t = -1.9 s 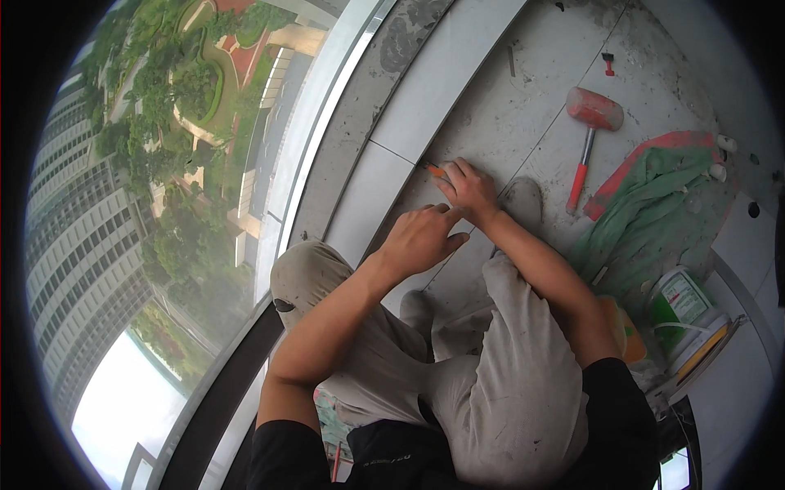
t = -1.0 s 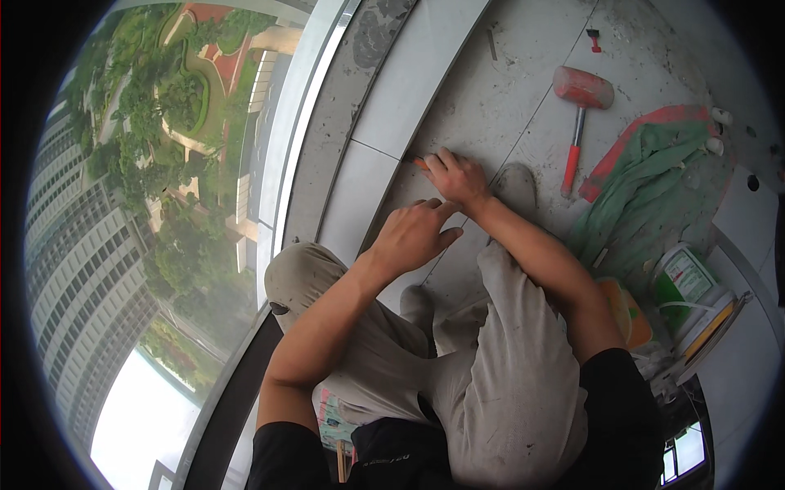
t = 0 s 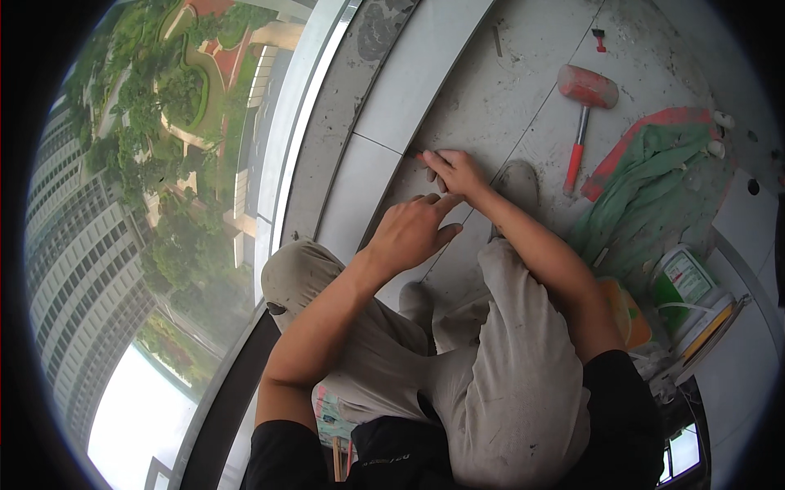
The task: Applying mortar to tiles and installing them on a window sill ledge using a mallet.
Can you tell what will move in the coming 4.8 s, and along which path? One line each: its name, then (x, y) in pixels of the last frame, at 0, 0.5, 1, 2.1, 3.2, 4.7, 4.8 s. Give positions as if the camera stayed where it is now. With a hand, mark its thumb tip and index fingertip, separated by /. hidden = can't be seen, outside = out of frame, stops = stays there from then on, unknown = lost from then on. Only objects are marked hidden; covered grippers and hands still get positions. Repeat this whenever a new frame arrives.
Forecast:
small orange and black tile tool: (422, 157) (420, 156) (421, 157) (417, 154) (421, 159) (454, 172) (454, 172)
left hand: (457, 228)/(458, 200) (458, 229)/(458, 201) (459, 224)/(455, 201) (459, 209)/(457, 186) (460, 214)/(459, 190) (450, 179)/(435, 164) (450, 180)/(436, 165)
right hand: (424, 157)/(428, 173) (428, 154)/(424, 172) (425, 160)/(434, 166) (430, 153)/(427, 176) (428, 156)/(427, 177) (465, 169)/(460, 191) (465, 171)/(460, 192)

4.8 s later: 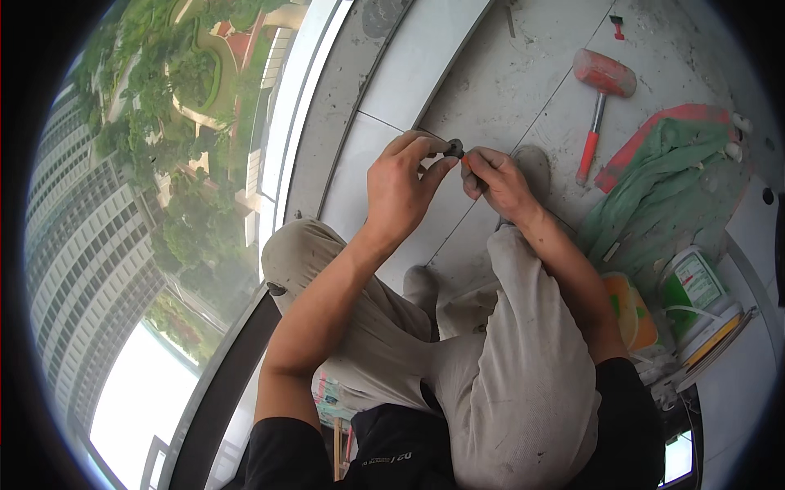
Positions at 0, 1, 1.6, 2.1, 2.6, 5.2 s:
small orange and black tile tool: (461, 154) (587, 115) (590, 110) (592, 117) (592, 117) hidden
left hand: (456, 162)/(442, 146) (434, 80)/(439, 40) (436, 76)/(449, 30) (409, 98)/(404, 56) (333, 395)/(335, 361) (615, 475)/(615, 471)
right hand: (473, 154)/(467, 175) (601, 117)/(608, 120) (581, 117)/(582, 123) (543, 198)/(538, 202) (431, 463)/(423, 459) (601, 480)/(600, 478)

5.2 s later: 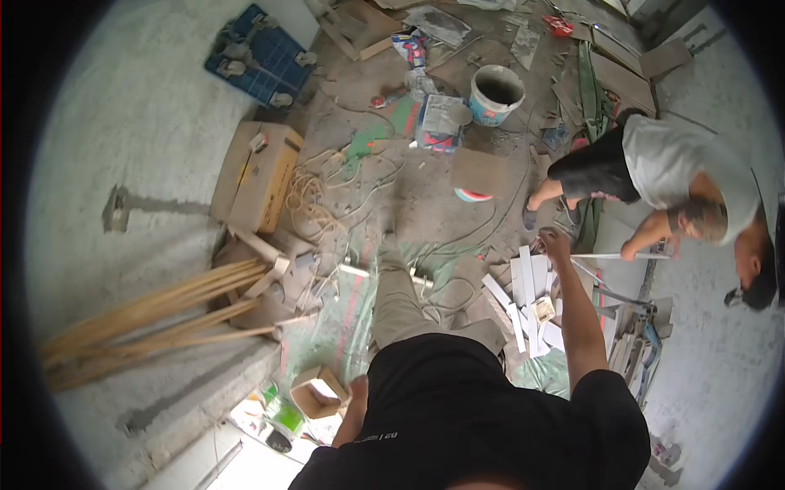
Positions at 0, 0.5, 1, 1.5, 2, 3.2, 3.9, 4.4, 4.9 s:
left hand: (365, 371)/(364, 369) (305, 75)/(308, 79) (374, 43)/(370, 45) outside outside outside outside outside outside
right hand: (538, 234)/(535, 237) (502, 208)/(500, 212) (512, 68)/(511, 76) (552, 35)/(551, 39) (570, 6)/(570, 8) outside outside outside outside

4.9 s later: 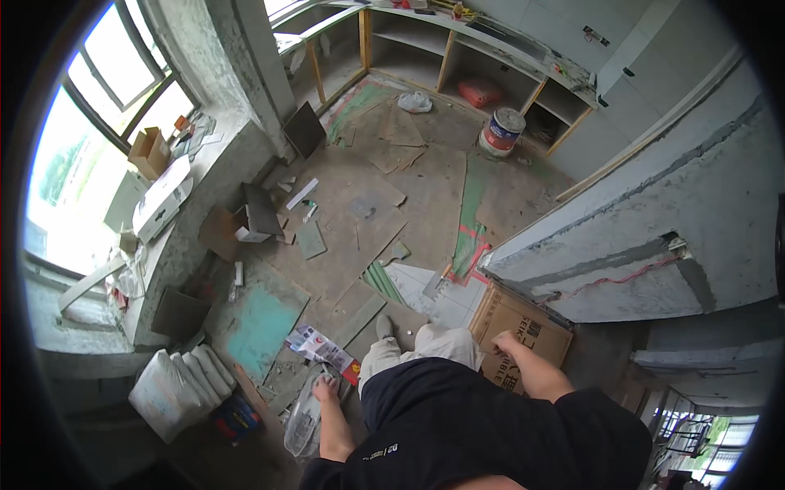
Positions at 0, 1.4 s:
left hand: (325, 372)/(327, 370) (388, 66)/(385, 70)
right hand: (490, 338)/(490, 341) (470, 90)/(471, 94)

